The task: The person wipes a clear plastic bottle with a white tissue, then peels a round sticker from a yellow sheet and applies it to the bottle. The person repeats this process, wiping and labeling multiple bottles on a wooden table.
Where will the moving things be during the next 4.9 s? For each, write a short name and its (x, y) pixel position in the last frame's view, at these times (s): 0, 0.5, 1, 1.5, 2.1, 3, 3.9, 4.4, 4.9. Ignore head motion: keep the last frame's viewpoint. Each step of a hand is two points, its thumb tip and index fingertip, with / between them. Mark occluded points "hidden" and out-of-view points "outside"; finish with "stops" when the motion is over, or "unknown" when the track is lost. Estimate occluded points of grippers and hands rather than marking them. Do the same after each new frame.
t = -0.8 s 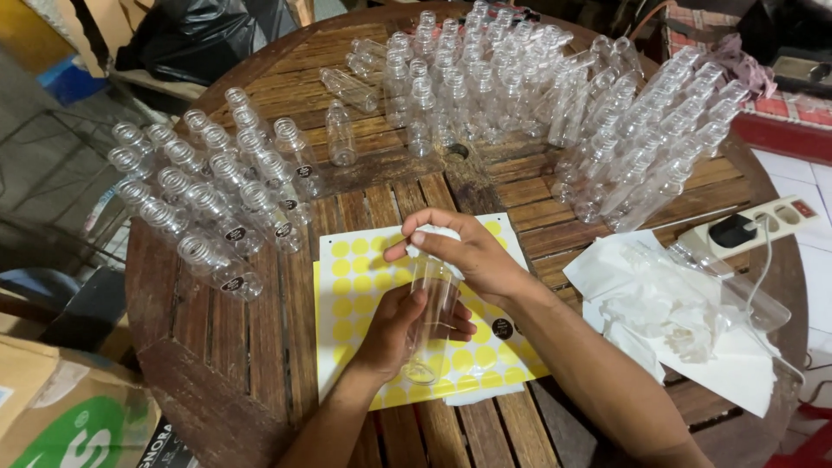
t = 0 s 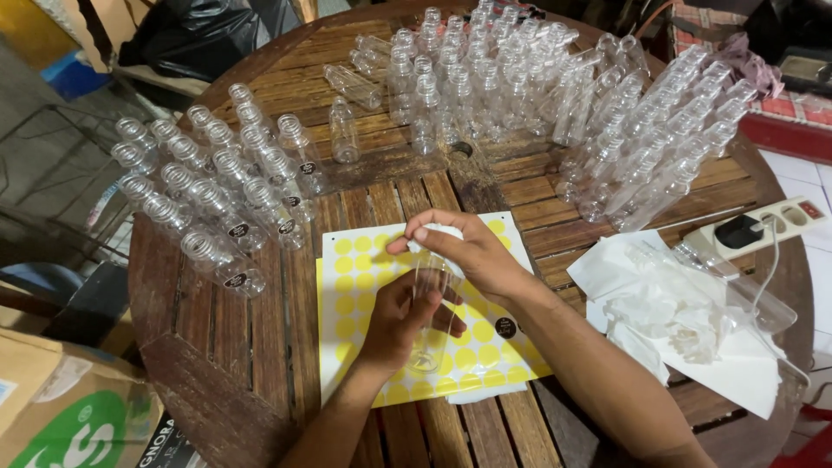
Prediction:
clear plastic bottle: (430, 309) (426, 297) (411, 300) (372, 267) (391, 269) (416, 276) (392, 267) (407, 278) (415, 283)
small white tissue: (437, 235) (426, 240) (389, 244) (370, 298) (385, 284) (417, 264) (390, 308) (412, 271) (420, 279)
left hand: (440, 291)/(453, 285) (431, 281)/(437, 269) (394, 268)/(424, 271) (339, 251)/(389, 242) (361, 253)/(396, 249) (396, 254)/(422, 245) (374, 249)/(397, 242) (385, 254)/(408, 246) (392, 264)/(423, 249)
right hand: (416, 230)/(400, 236) (429, 220)/(405, 201) (408, 248)/(386, 223) (380, 306)/(364, 299) (408, 305)/(385, 313) (434, 261)/(413, 250) (407, 325)/(389, 332) (421, 278)/(416, 274) (429, 280)/(409, 283)

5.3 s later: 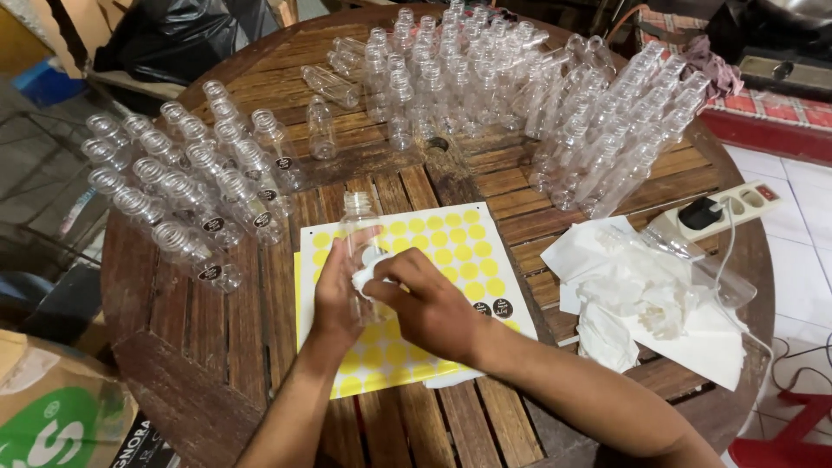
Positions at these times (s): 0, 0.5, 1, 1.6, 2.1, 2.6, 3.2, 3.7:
clear plastic bottle: (364, 256) (360, 254) (364, 254) (384, 261) (390, 266) (394, 274) (390, 271) (371, 260)
small white tissue: (367, 279) (362, 296) (363, 299) (385, 281) (387, 276) (398, 265) (391, 265) (366, 300)
left hand: (329, 242)/(369, 228) (329, 242)/(369, 229) (342, 243)/(372, 231) (361, 243)/(394, 241) (371, 240)/(405, 239) (379, 247)/(409, 251) (369, 249)/(397, 252) (348, 236)/(389, 261)
right hand: (384, 283)/(368, 294) (371, 306)/(374, 314) (372, 306)/(380, 317) (380, 292)/(377, 290) (382, 282)/(376, 277) (399, 255)/(389, 248) (409, 264)/(386, 259) (371, 313)/(368, 310)

